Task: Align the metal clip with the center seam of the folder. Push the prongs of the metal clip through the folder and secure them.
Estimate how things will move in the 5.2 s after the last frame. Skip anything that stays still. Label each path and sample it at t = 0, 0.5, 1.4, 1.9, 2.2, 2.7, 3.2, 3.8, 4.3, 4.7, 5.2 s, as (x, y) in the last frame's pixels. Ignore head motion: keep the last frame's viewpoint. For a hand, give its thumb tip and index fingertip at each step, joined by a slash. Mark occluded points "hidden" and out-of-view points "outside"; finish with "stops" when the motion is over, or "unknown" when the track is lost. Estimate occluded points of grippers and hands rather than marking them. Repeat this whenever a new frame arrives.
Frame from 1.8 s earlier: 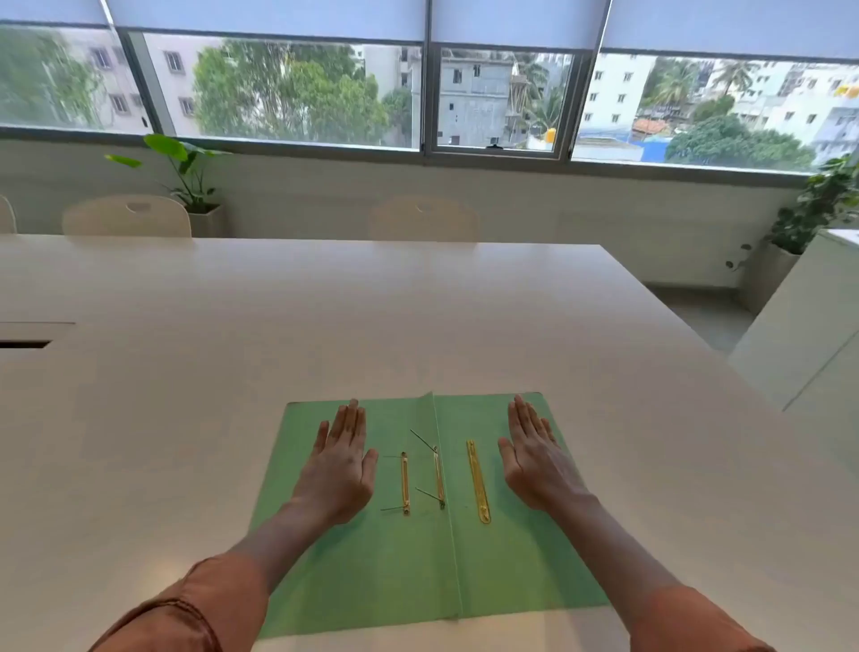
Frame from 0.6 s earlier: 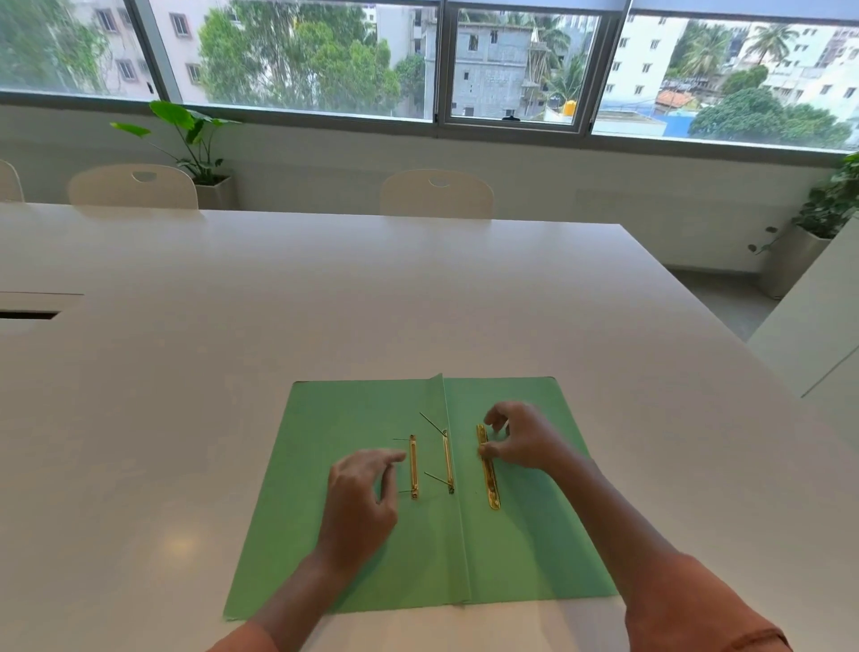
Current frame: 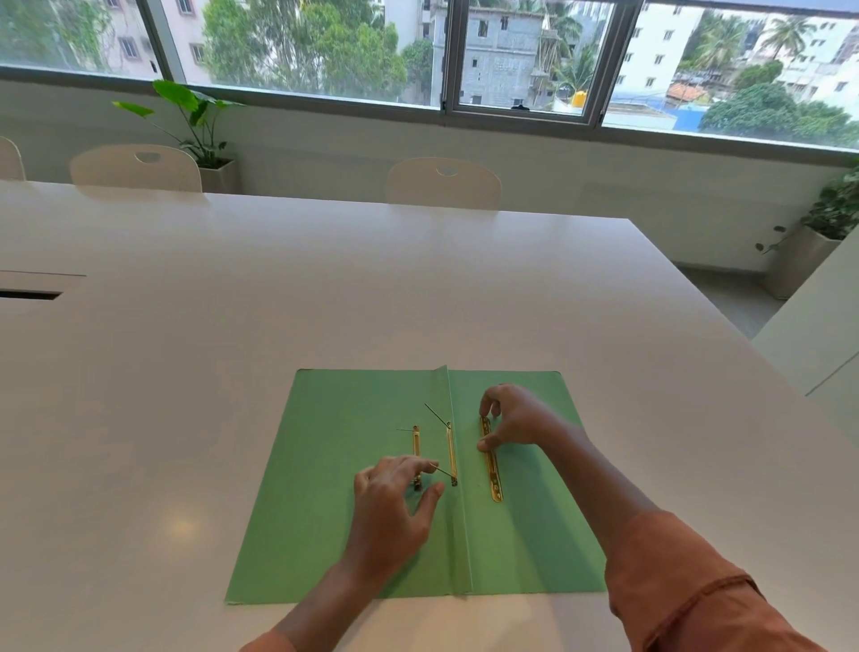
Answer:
gold metal clip bar: (491, 461) (491, 461) (457, 444) (449, 444) (446, 442) (443, 444) (443, 445) (453, 457) stops
left hand: (442, 488)/(436, 465) (447, 485)/(441, 465) (453, 481)/(454, 468) (451, 483)/(453, 469) (426, 464)/(436, 450) (435, 423)/(445, 413) (438, 423)/(446, 416) (441, 476)/(440, 434) (463, 491)/(456, 439) (461, 490)/(456, 436) (455, 484)/(451, 438)
right hand: (479, 450)/(483, 417) (480, 451)/(484, 417) (450, 428)/(453, 393) (440, 428)/(444, 394) (438, 428)/(449, 396) (431, 429)/(440, 396) (432, 430)/(441, 398) (443, 439)/(448, 412) (443, 441)/(468, 427) stops

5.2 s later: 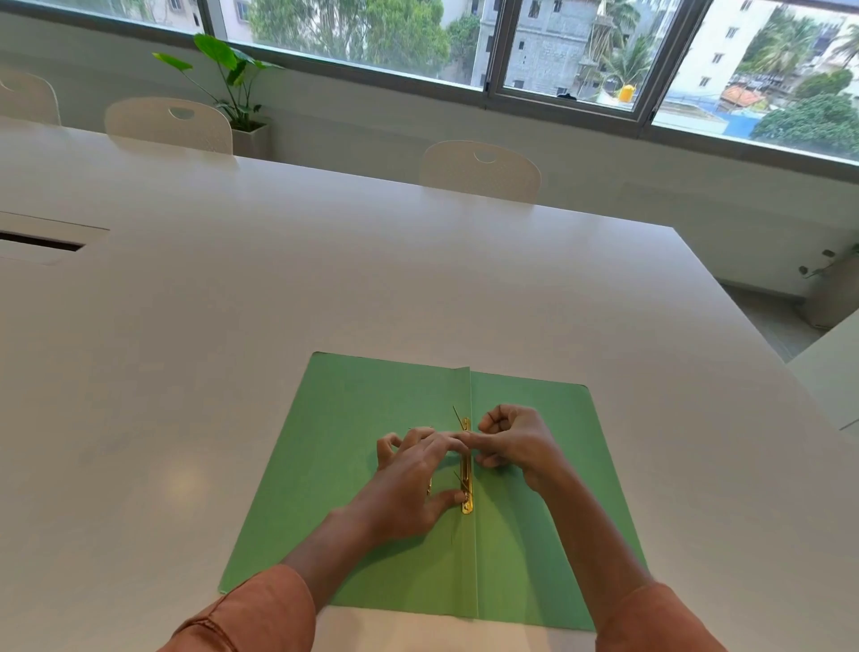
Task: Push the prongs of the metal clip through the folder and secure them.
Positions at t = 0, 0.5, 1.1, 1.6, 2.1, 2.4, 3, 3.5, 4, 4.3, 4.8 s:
left hand: (466, 496)/(466, 446) (462, 482)/(466, 441) (459, 482)/(466, 447) (462, 479)/(468, 443) (465, 480)/(468, 446) (466, 478)/(469, 447) (466, 479)/(469, 447) (462, 478)/(468, 447) (463, 479)/(470, 444) (465, 481)/(471, 447) (426, 464)/(469, 442)
right hand: (462, 443)/(482, 436) (468, 426)/(472, 422) (470, 426)/(477, 422) (471, 425)/(474, 422) (471, 426)/(470, 424) (472, 426)/(469, 425) (460, 426)/(467, 418) (467, 428)/(488, 416) (470, 428)/(493, 419) (465, 428)/(482, 419) (466, 478)/(470, 482)

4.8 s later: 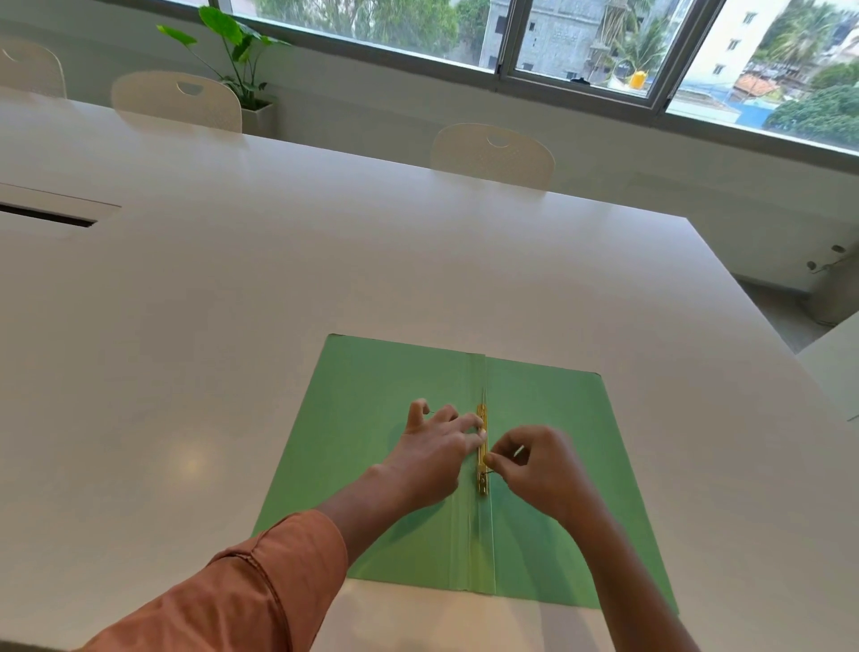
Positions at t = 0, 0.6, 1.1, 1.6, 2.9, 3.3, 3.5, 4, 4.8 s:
left hand: (443, 446)/(485, 425) (486, 457)/(482, 434) stops
right hand: (484, 460)/(488, 464) (493, 492)/(483, 508) (489, 499)/(493, 518) (487, 499)/(490, 519) (485, 494)/(478, 504) (493, 499)/(482, 501) (497, 503)/(499, 521) (491, 488)/(496, 502) (490, 511)/(481, 497)

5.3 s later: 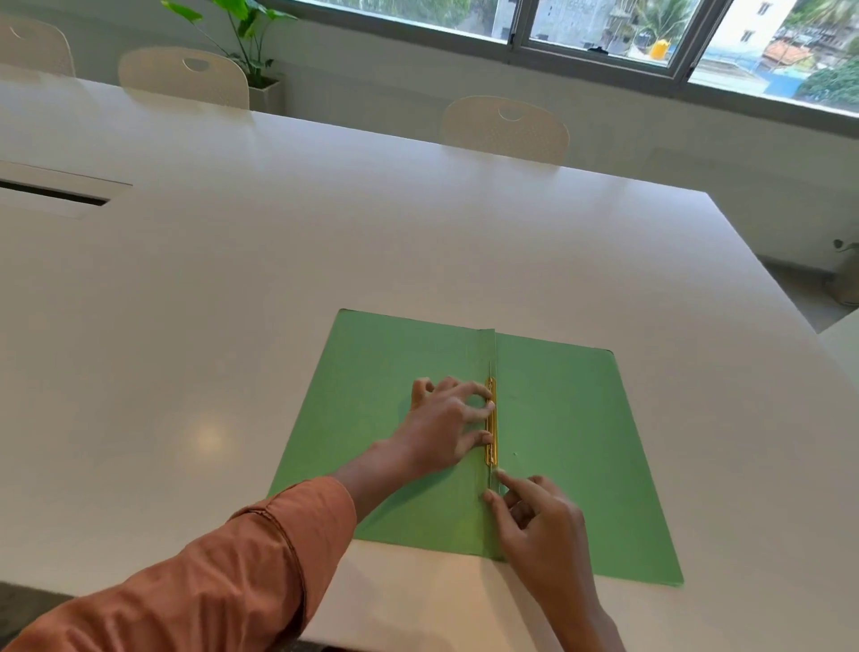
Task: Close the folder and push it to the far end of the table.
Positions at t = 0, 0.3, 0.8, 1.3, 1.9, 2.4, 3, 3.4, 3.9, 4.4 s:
green file folder: (472, 430) (472, 430) (471, 433) (473, 431) (511, 433) (589, 437) (578, 452) (553, 401) (415, 296) (353, 286)
left hand: (491, 434)/(493, 407) (402, 354)/(391, 339) (368, 321)/(343, 306) (362, 282)/(350, 289) (403, 287)/(460, 324) (537, 439)/(503, 403) (523, 439)/(509, 415) (491, 405)/(481, 361) (350, 299)/(340, 278) (303, 296)/(300, 279)
right hand: (484, 505)/(490, 476) (500, 505)/(507, 479) (505, 502)/(508, 481) (505, 501)/(508, 483) (583, 475)/(565, 461) (789, 442)/(701, 434) (636, 524)/(678, 484) (615, 472)/(649, 435) (481, 348)/(469, 310) (408, 326)/(407, 303)

